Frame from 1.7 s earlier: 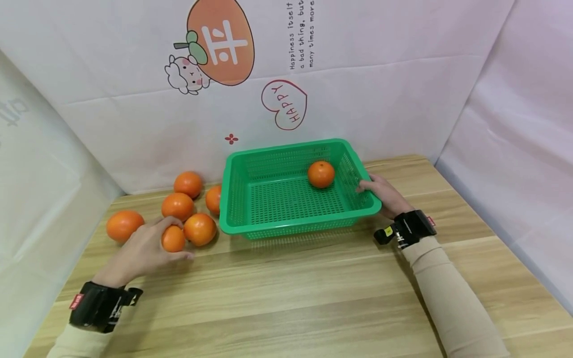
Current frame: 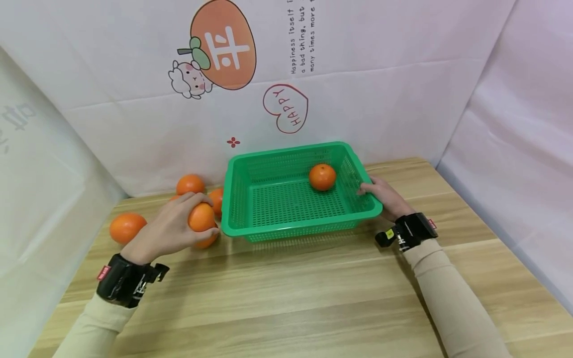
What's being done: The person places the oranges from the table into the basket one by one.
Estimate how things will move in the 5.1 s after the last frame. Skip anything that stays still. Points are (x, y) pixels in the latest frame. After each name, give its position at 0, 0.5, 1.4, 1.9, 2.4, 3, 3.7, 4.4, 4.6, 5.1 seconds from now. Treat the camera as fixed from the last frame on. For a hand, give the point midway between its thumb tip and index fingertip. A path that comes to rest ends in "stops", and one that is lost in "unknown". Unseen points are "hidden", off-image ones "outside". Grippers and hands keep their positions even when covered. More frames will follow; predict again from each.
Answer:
round orange: (200, 218) (208, 214) (222, 208) (226, 207) (230, 204) (237, 198) (257, 198) (271, 194) (276, 193) (289, 189)
left hand: (220, 219) (230, 216) (243, 211) (247, 210) (251, 207) (258, 203) (275, 205) (288, 201) (292, 200) (305, 195)

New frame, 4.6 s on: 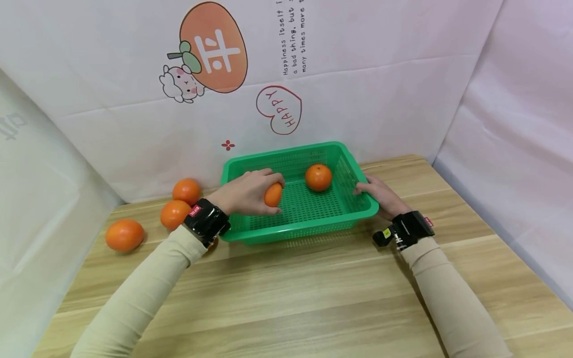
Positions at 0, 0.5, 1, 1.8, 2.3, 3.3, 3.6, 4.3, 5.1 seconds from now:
round orange: (271, 195) (284, 191) (304, 190) (327, 195) (334, 196) (333, 202) (333, 202) (334, 201) (329, 202)
left hand: (287, 202) (300, 196) (319, 195) (344, 201) (349, 202) (350, 205) (349, 205) stops

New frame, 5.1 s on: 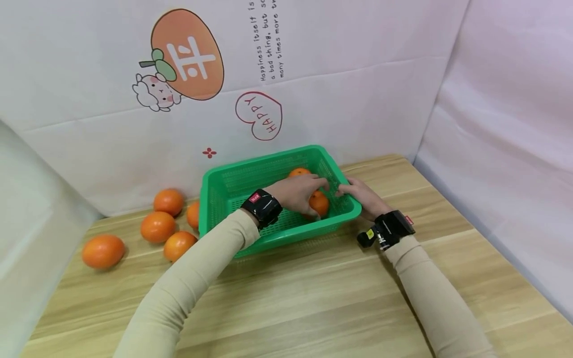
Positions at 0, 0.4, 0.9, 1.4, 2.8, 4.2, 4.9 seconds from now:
left hand: (331, 205) (325, 199) (310, 188) (294, 188) (225, 193) (147, 205) (118, 221)

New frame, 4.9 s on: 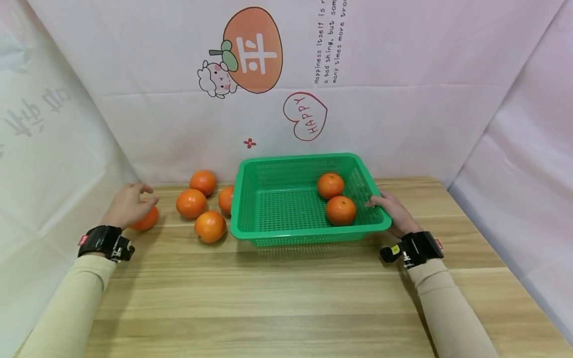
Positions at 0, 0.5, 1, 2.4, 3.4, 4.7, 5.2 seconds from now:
round orange: (141, 217) (141, 217) (143, 215) (145, 216) (145, 216) (171, 190) (200, 186)
left hand: (161, 194) (159, 199) (158, 199) (162, 207) (163, 208) (191, 188) (218, 186)

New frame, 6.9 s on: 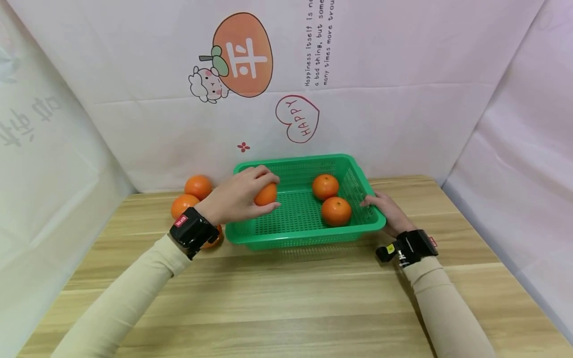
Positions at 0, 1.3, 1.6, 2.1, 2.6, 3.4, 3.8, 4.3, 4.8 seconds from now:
round orange: (263, 194) (291, 181) (296, 181) (302, 183) (300, 190) stops
left hand: (285, 196) (308, 186) (312, 185) (317, 187) (316, 192) stops

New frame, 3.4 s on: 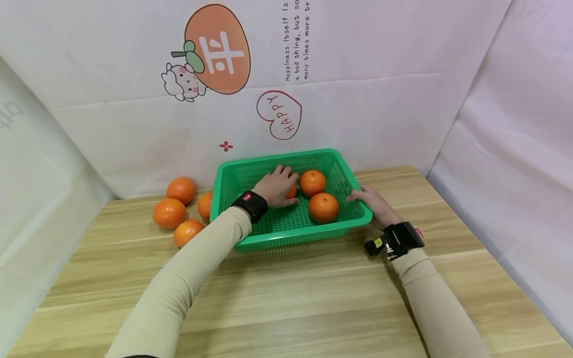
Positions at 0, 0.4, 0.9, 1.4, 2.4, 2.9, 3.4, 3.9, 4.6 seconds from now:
left hand: (305, 190) (303, 192) (303, 191) (304, 191) (304, 173) (297, 169) (266, 190) (215, 197) (207, 226)

